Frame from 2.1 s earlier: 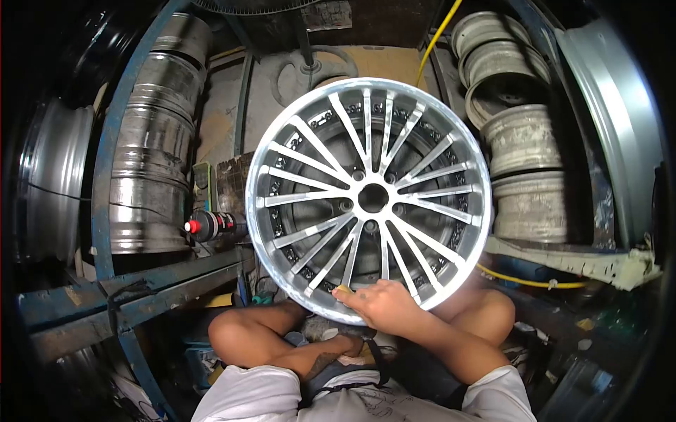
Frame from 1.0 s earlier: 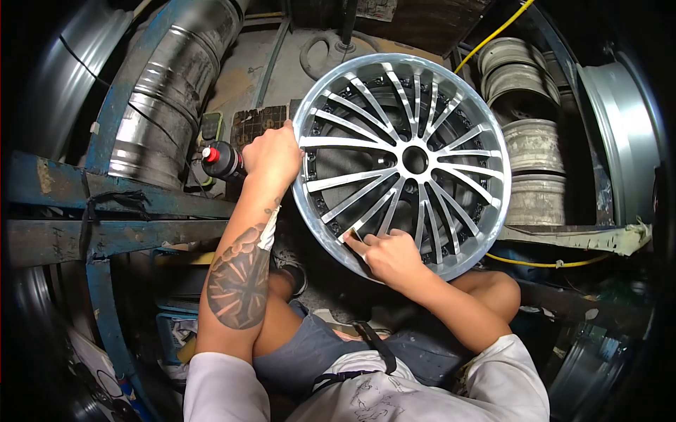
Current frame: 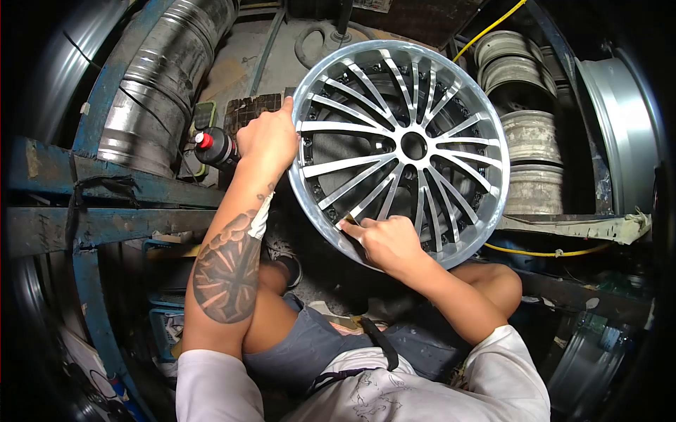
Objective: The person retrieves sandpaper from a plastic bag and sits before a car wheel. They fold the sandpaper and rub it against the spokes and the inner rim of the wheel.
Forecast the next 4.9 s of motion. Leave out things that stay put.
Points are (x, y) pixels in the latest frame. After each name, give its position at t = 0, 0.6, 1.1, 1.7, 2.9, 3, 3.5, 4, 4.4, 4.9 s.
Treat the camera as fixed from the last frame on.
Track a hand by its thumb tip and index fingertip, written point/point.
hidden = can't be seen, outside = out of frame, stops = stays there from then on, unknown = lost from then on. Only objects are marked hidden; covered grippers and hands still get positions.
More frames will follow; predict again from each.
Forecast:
small folded yellow sandpaper: (346, 222) (356, 226) (349, 217) (361, 219) (371, 227) (369, 224) (340, 219) (341, 221) (361, 213) (347, 217)
left hand: (293, 137)/(289, 102) (294, 136)/(290, 100) (294, 135)/(290, 101) (296, 135)/(289, 101) (295, 134)/(290, 99) (294, 135)/(289, 100) (294, 137)/(289, 101) (405, 288)/(413, 265) (407, 266)/(421, 244) (443, 290)/(447, 271)
right hand: (364, 237)/(346, 223) (371, 242)/(351, 226) (368, 235)/(348, 220) (377, 240)/(358, 222) (379, 241)/(383, 233) (376, 239)/(379, 229) (367, 242)/(345, 225) (364, 238)/(350, 222) (386, 237)/(365, 219) (373, 238)/(347, 222)

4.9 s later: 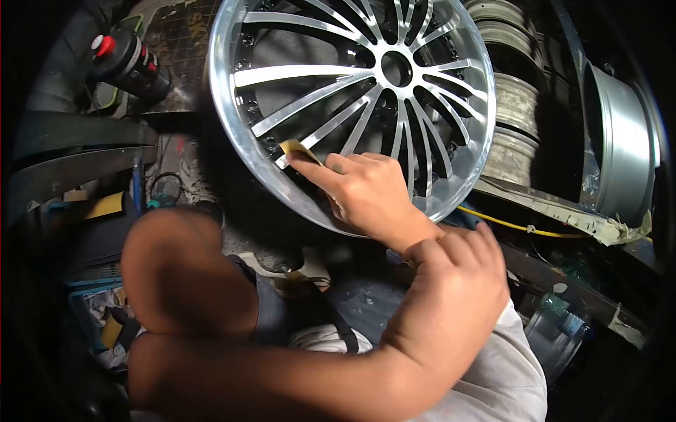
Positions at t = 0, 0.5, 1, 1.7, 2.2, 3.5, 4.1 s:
small folded yellow sandpaper: (296, 151) (336, 156) (330, 205) (365, 165) (340, 175) (295, 156) (306, 162)
left hand: (447, 275)/(454, 249) outside outside outside outside/(439, 385) (401, 418)/(421, 390) (388, 397)/(402, 374)
right hand: (334, 185)/(297, 159) (367, 193)/(339, 163) (364, 235)/(337, 211) (387, 208)/(364, 178) (364, 211)/(348, 193) (328, 193)/(298, 164) (332, 193)/(300, 159)

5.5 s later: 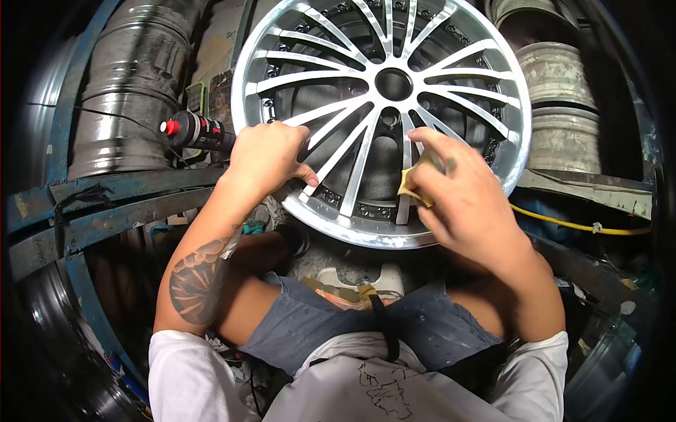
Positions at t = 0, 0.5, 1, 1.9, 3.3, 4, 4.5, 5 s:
small folded yellow sandpaper: (410, 187) (390, 202) (348, 203) (348, 207) (450, 191) (356, 209) (351, 208) (359, 186)
left hand: (313, 185)/(290, 152) (331, 174)/(307, 147) (314, 170)/(295, 156) (311, 187)/(306, 174) (266, 128)/(242, 128) (278, 131)/(263, 120) (278, 137)/(264, 121) (280, 142)/(267, 126)
right hand: (427, 203)/(421, 186) (392, 215)/(399, 201) (365, 216)/(347, 201) (367, 216)/(350, 206) (454, 209)/(460, 192) (378, 221)/(353, 209) (373, 224)/(353, 209) (380, 209)/(355, 196)

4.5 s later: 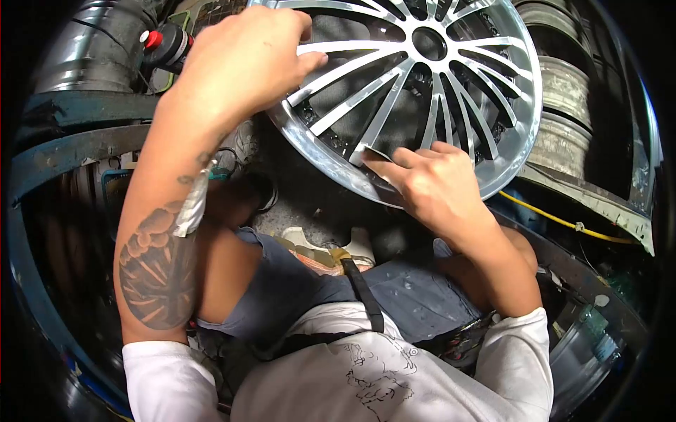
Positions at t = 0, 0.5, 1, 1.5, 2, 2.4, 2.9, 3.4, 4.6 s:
small folded yellow sandpaper: (373, 156) (384, 134) (393, 126) (393, 131) (389, 119) (391, 125) (380, 138) hidden (398, 132)
left hand: (317, 52)/(298, 31) (314, 59)/(295, 40) (300, 65)/(296, 44) (283, 58)/(284, 39) (282, 63)/(283, 42) (276, 58)/(278, 38) (289, 64)/(293, 43) (340, 89)/(351, 72) (340, 60)/(330, 50)
right hand: (397, 178)/(374, 158) (405, 163)/(377, 144) (413, 155)/(389, 132) (408, 154)/(380, 135) (404, 152)/(376, 127) (408, 155)/(376, 134) (398, 168)/(374, 150) (412, 164)/(396, 150) (404, 154)/(401, 136)

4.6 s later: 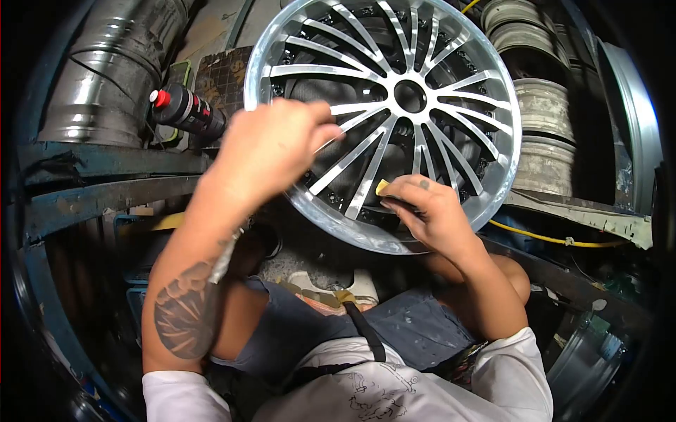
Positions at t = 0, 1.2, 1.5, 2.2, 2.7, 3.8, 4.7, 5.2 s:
small folded yellow sandpaper: (383, 189) (371, 197) (366, 214) (368, 223) (377, 219) (359, 210) stops
left hand: (329, 133)/(320, 121) (259, 89)/(248, 89) (252, 91)/(245, 87) (257, 90)/(251, 90) (261, 86)/(252, 87) (255, 85)/(247, 85) (256, 87)/(248, 86) (257, 92)/(251, 95)
right hand: (391, 208)/(386, 193) (393, 207)/(368, 194) (387, 218)/(362, 207) (389, 220)/(363, 211) (396, 220)/(374, 211) (384, 226)/(369, 217) (380, 227)/(358, 214) (384, 226)/(362, 211)

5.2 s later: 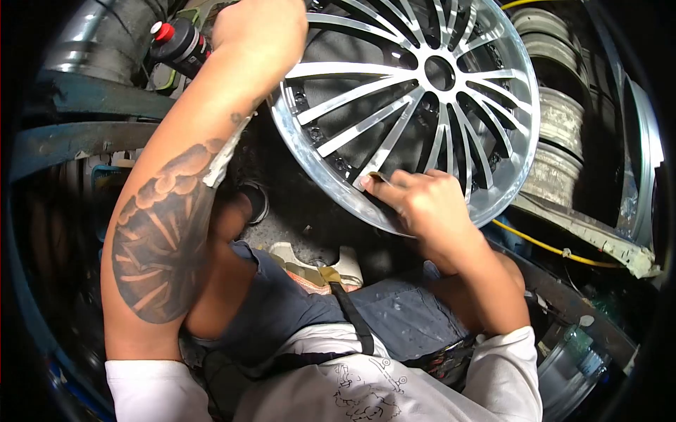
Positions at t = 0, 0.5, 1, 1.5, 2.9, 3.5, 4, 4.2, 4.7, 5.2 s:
left hand: (279, 31)/(270, 34) (282, 28)/(275, 23) (280, 21)/(269, 24) (277, 26)/(268, 28) (372, 70)/(385, 51) (278, 32)/(269, 20) (275, 41)/(267, 27) (277, 41)/(269, 27) (282, 45)/(264, 28) (282, 46)/outside

